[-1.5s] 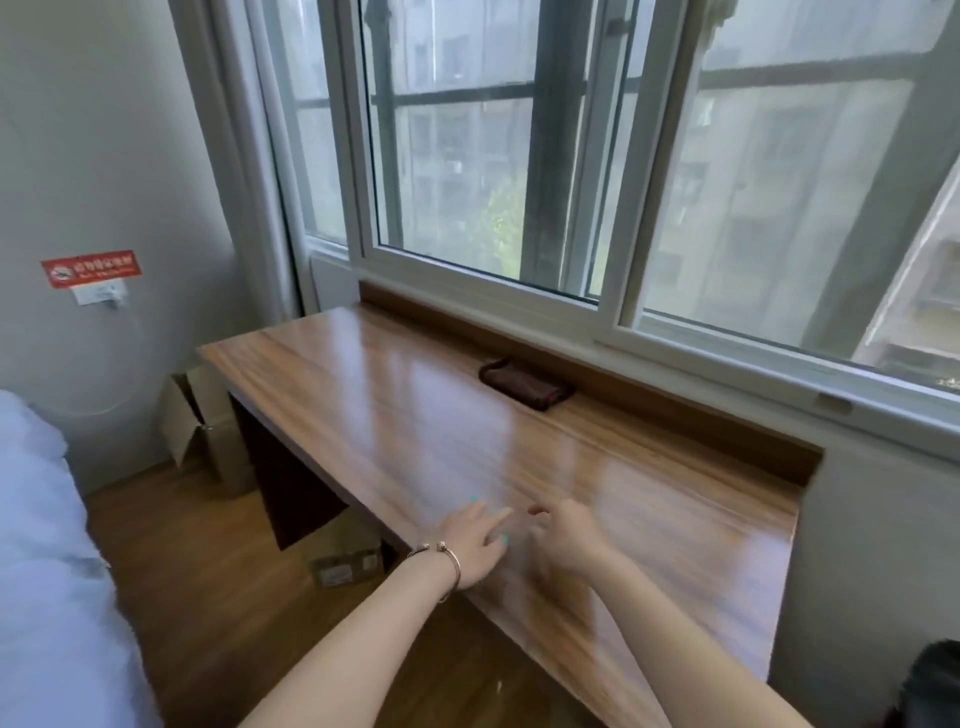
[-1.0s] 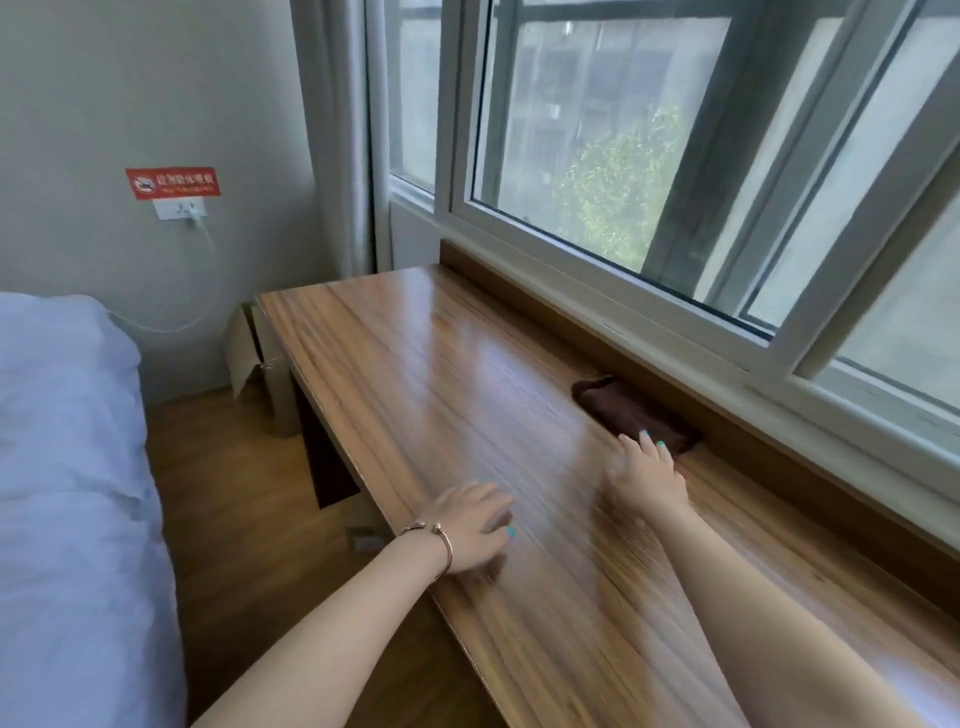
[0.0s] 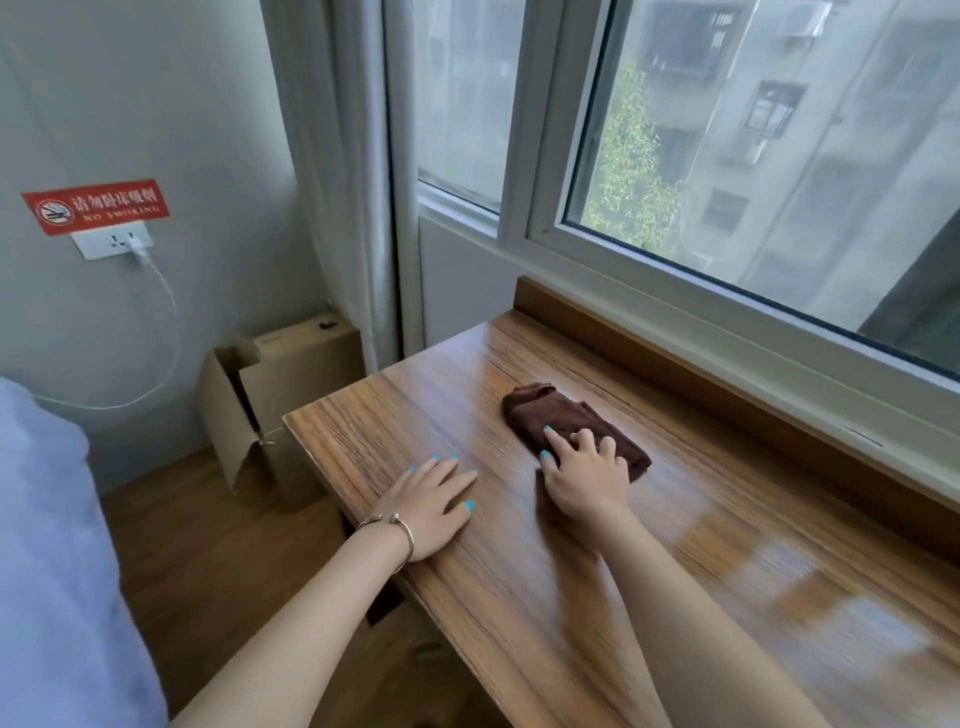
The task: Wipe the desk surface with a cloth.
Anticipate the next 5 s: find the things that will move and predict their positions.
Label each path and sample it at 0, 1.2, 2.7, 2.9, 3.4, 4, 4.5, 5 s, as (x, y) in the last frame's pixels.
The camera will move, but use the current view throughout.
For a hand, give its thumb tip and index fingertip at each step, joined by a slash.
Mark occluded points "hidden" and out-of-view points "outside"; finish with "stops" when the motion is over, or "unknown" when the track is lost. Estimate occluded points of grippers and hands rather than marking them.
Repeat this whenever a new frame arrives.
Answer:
dark brown cloth: (574, 432) (496, 402) (523, 362) (509, 351) (468, 359) (418, 416) (358, 431) (339, 433)
left hand: (470, 498)/(477, 463) (428, 348)/(452, 337) (466, 299)/(477, 311) (472, 293)/(499, 294) (482, 304)/(513, 302) (473, 328)/(504, 331) (455, 340)/(487, 344) (442, 352)/(476, 355)
right hand: (545, 450)/(548, 426) (464, 360)/(497, 351) (519, 320)/(545, 326) (503, 312)/(531, 314) (471, 326)/(500, 327) (443, 385)/(471, 398) (393, 408)/(415, 430) (366, 414)/(389, 433)

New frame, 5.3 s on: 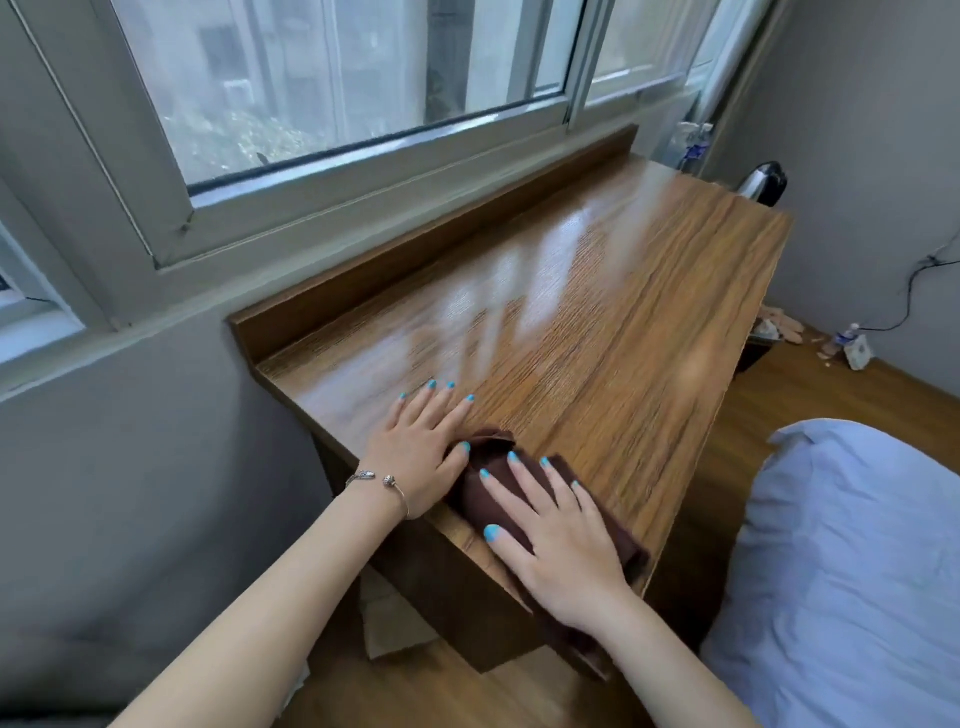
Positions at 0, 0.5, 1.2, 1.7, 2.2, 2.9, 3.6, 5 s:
dark brown cloth: (543, 533) (550, 415) (490, 347) (432, 313) (443, 305) (506, 348) (512, 334) (627, 392)
left hand: (467, 434)/(473, 387) (468, 424)/(444, 384) (452, 392)/(394, 366) (451, 386)/(396, 361) (447, 405)/(415, 399) (437, 403)/(419, 394) (491, 426)/(472, 427) (502, 437)/(478, 424)
right hand: (492, 522)/(489, 465) (505, 417)/(492, 379) (455, 362)/(432, 332) (400, 327)/(374, 306) (409, 313)/(389, 293) (496, 363)/(452, 353) (481, 350)/(461, 323) (624, 422)/(581, 406)

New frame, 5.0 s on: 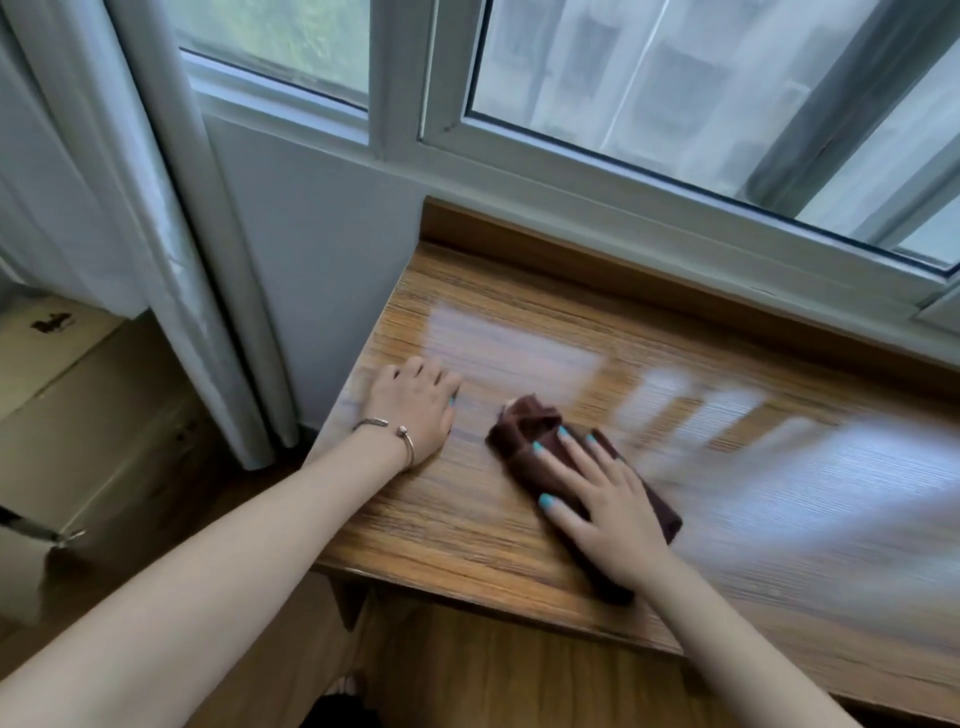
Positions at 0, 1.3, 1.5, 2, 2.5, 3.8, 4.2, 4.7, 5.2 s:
dark brown cloth: (582, 489) (634, 352) (609, 360) (613, 386) (666, 405) (736, 506) (752, 533) (771, 479) (799, 454)
left hand: (452, 392)/(455, 373) (544, 334)/(547, 317) (540, 334)/(540, 317) (543, 336)/(545, 318) (545, 336)/(545, 315) (617, 399)/(613, 379) (621, 400)/(614, 375) (620, 398)/(615, 372) (688, 398)/(677, 378)
right hand: (543, 500)/(532, 450) (604, 331)/(605, 310) (575, 353)/(573, 327) (584, 392)/(568, 363) (652, 411)/(630, 380) (691, 488)/(690, 449) (707, 515)/(702, 472) (734, 459)/(730, 426) (765, 442)/(749, 411)

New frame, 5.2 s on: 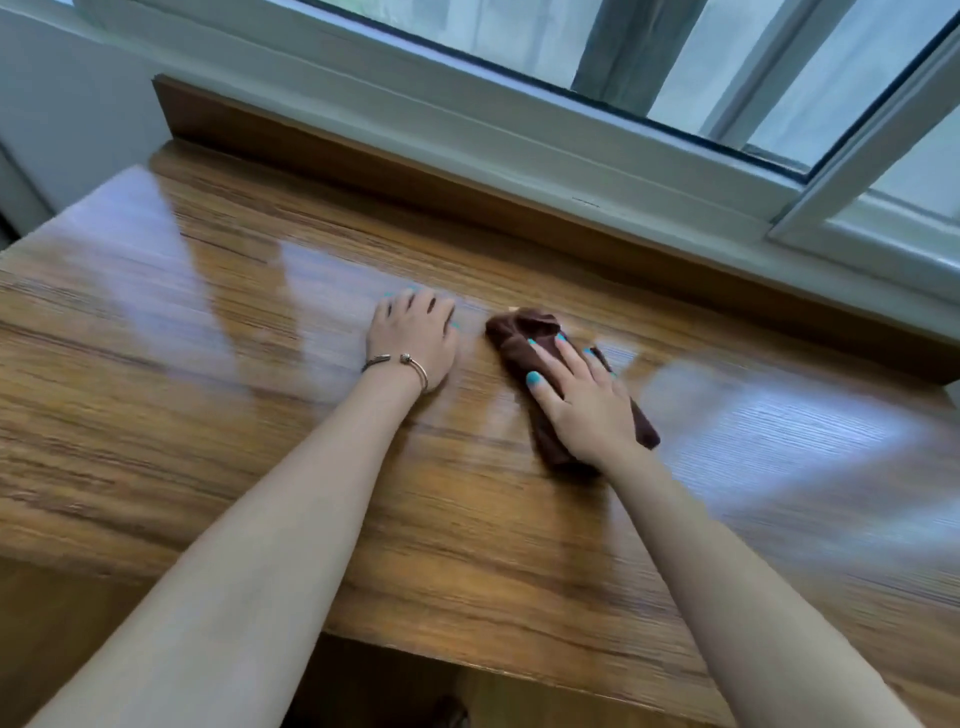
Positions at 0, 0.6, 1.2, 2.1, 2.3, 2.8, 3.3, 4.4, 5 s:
dark brown cloth: (570, 389) (576, 327) (577, 352) (638, 353) (656, 353) (687, 345) (712, 449) (754, 570) (816, 509)
left hand: (451, 323)/(453, 301) (470, 294)/(466, 270) (472, 297)/(466, 278) (572, 359)/(552, 336) (575, 356)/(557, 329) (579, 356)/(561, 324) (583, 360)/(568, 335) (585, 423)/(580, 387) (709, 413)/(696, 389)
right hand: (527, 374)/(525, 339) (541, 313)/(544, 282) (537, 358)/(523, 322) (599, 347)/(589, 313) (625, 348)/(606, 319) (652, 338)/(641, 308) (666, 443)/(656, 397) (728, 538)/(727, 493) (784, 489)/(775, 446)

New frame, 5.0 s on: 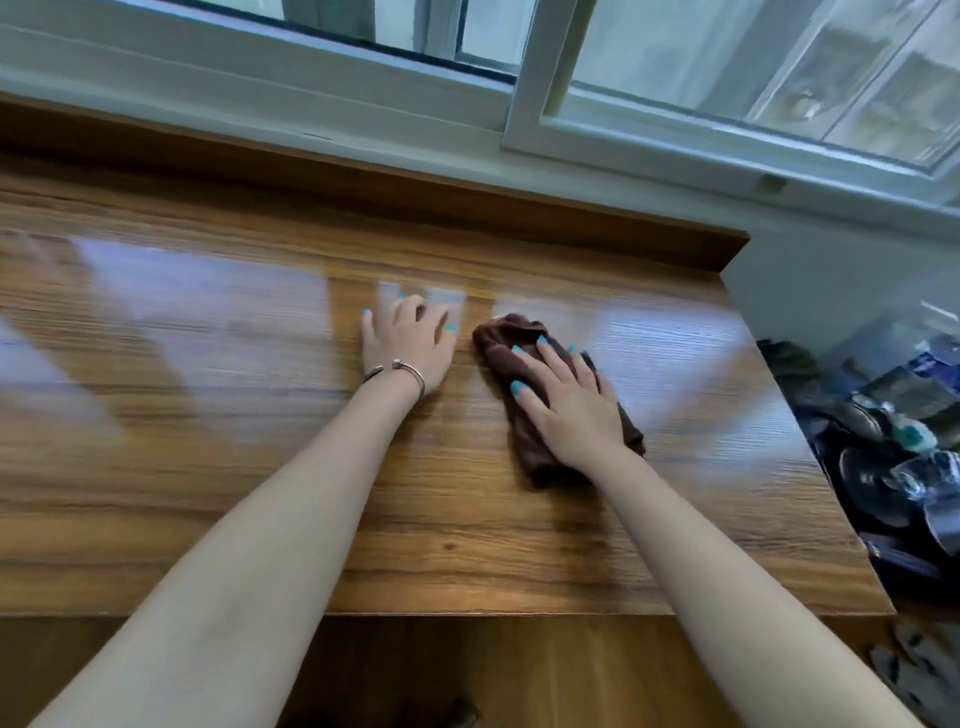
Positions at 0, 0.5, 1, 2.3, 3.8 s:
dark brown cloth: (552, 399) (544, 328) (535, 286) (590, 360) (626, 559)
left hand: (447, 326)/(445, 307) (451, 302)/(453, 287) (448, 302)/(450, 285) (512, 322)/(508, 302) (498, 460)/(504, 419)
right hand: (517, 385)/(516, 348) (517, 323)/(505, 290) (511, 280)/(499, 251) (565, 358)/(541, 327) (586, 531)/(595, 472)

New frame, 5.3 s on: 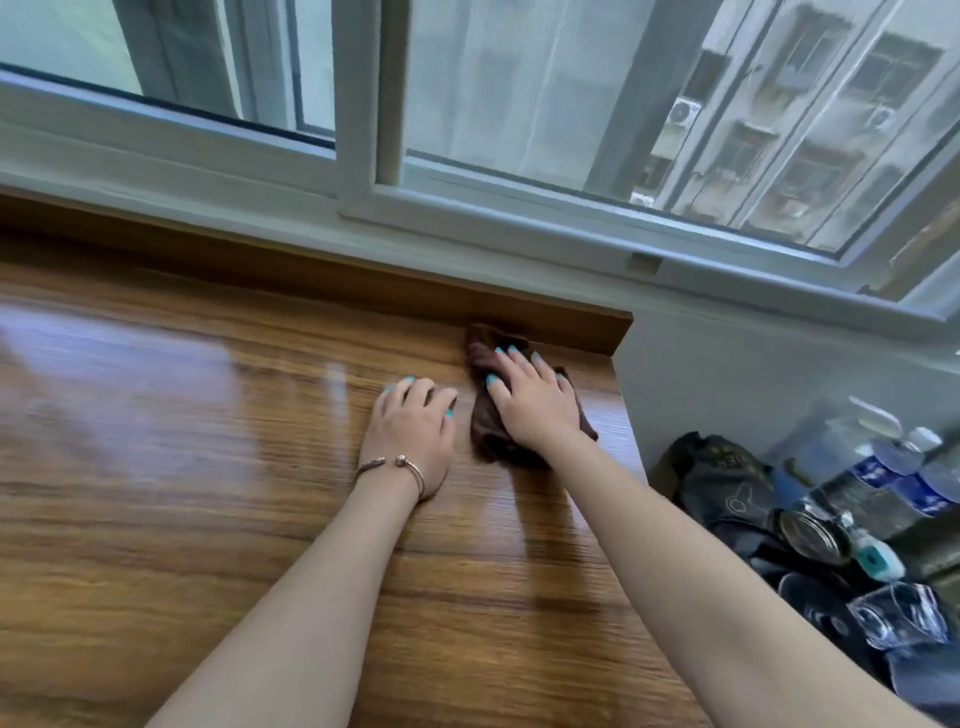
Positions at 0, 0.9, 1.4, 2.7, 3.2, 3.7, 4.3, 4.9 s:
dark brown cloth: (522, 396) (549, 383) (581, 393) (531, 727) (622, 562) (505, 388) stops
left hand: (448, 408)/(454, 385) (461, 412)/(454, 383) (498, 445)/(504, 408) (464, 603)/(484, 546) (352, 443)/(370, 411) (369, 337)/(377, 321) (354, 332)/(375, 327) (294, 331)/(314, 314)
right hand: (495, 377)/(500, 348) (520, 367)/(517, 341) (560, 371)/(555, 346) (482, 674)/(513, 593) (596, 522)/(626, 491) (477, 361)/(494, 333) (487, 358)/(505, 337) (496, 346)/(531, 338)

